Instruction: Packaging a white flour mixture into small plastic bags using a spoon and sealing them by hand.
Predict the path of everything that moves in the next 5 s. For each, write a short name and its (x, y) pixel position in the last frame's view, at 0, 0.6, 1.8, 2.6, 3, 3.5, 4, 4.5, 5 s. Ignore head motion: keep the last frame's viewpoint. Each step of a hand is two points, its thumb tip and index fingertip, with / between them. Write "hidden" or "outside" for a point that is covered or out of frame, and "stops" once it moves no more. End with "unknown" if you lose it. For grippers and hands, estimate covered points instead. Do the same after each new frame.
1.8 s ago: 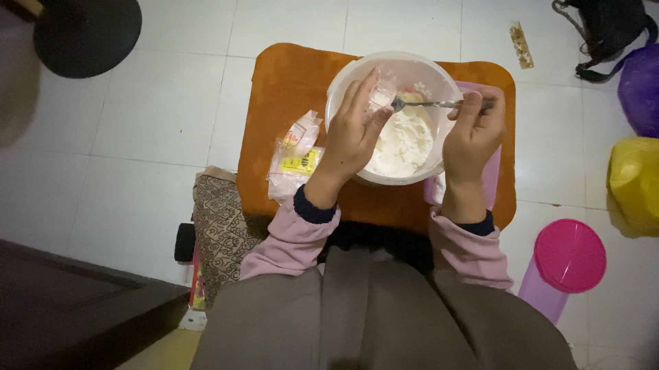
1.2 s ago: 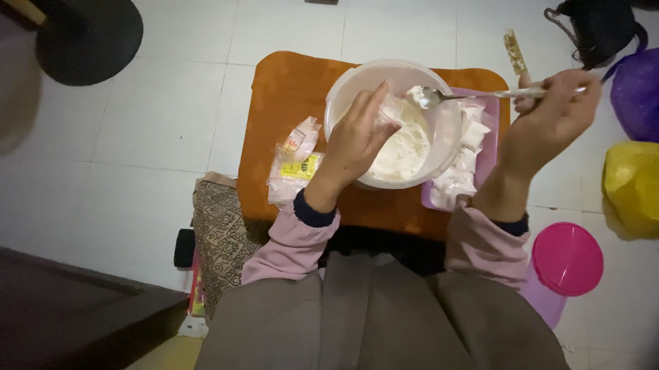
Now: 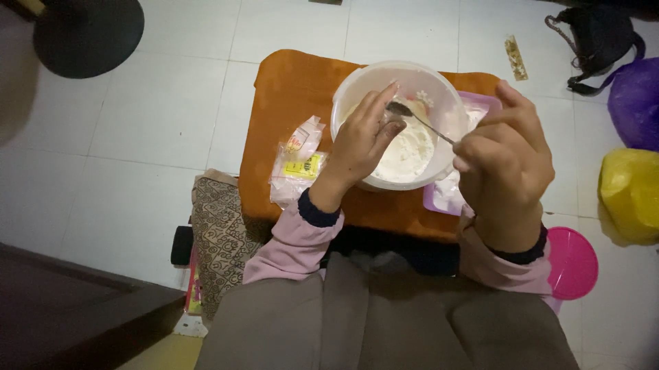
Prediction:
metal spoon: (428, 126) (476, 118) (405, 136) (403, 144) (402, 149) stops
left hand: (400, 121)/(396, 85) (393, 120)/(390, 85) (396, 120)/(391, 81) (395, 125)/(391, 79) (389, 113)/(391, 80) (389, 113)/(394, 92) (383, 111)/(379, 104) (384, 112)/(377, 109) (388, 116)/(380, 114)
right hand: (467, 149)/(463, 152) (535, 106)/(524, 113) (415, 121)/(424, 113) (396, 118)/(400, 114) (414, 112)/(413, 117) (419, 110)/(413, 118) (409, 119)/(408, 122) (408, 124)/(414, 120) (408, 128)/(420, 106)

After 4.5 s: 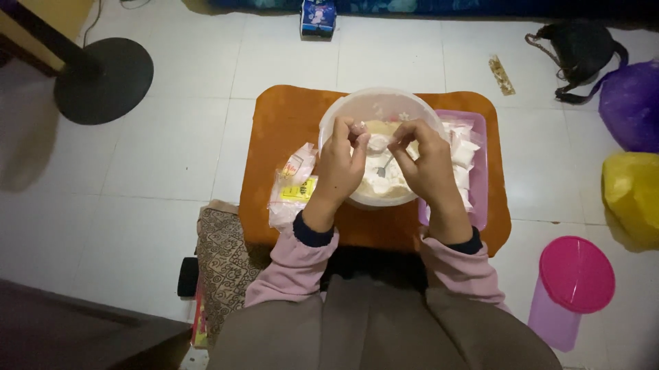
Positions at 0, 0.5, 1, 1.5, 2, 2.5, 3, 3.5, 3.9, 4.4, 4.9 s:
left hand: (365, 135)/(359, 132) (369, 138)/(362, 136) (377, 146)/(369, 131) (374, 144)/(370, 134) (382, 148)/(373, 136) (380, 150)/(373, 136) (379, 153)/(374, 140) (376, 145)/(369, 138) (377, 152)/(375, 146) (369, 141)/(365, 140) (366, 138)/(363, 136)
right hand: (389, 144)/(394, 139) (390, 148)/(398, 127) (395, 146)/(399, 131) (395, 146)/(401, 134) (388, 149)/(394, 141) (390, 150)/(398, 141) (386, 150)/(390, 141) (388, 147)/(396, 140) (386, 153)/(389, 146) (392, 146)/(401, 140) (400, 143)/(414, 139)

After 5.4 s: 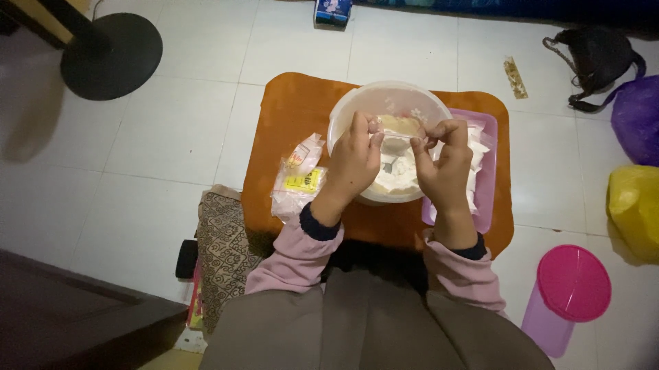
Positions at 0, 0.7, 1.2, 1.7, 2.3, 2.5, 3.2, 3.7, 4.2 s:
small clear plastic bag: (395, 141) (392, 143) (397, 148) (413, 141) (473, 154) (458, 147) hidden hidden hidden
left hand: (379, 133)/(375, 130) (384, 140)/(376, 134) (403, 158)/(393, 132) (402, 158)/(392, 131) (404, 154)/(395, 132) (402, 154)/(395, 133) (395, 152)/(386, 133) (297, 131)/(286, 122) (315, 172)/(289, 137)
right hand: (418, 137)/(437, 136) (398, 140)/(406, 139) (411, 140)/(411, 144) (437, 135)/(435, 137) (488, 153)/(485, 151) (469, 140)/(466, 139) (408, 136)/(421, 122) (386, 145)/(388, 144) (368, 169)/(377, 166)

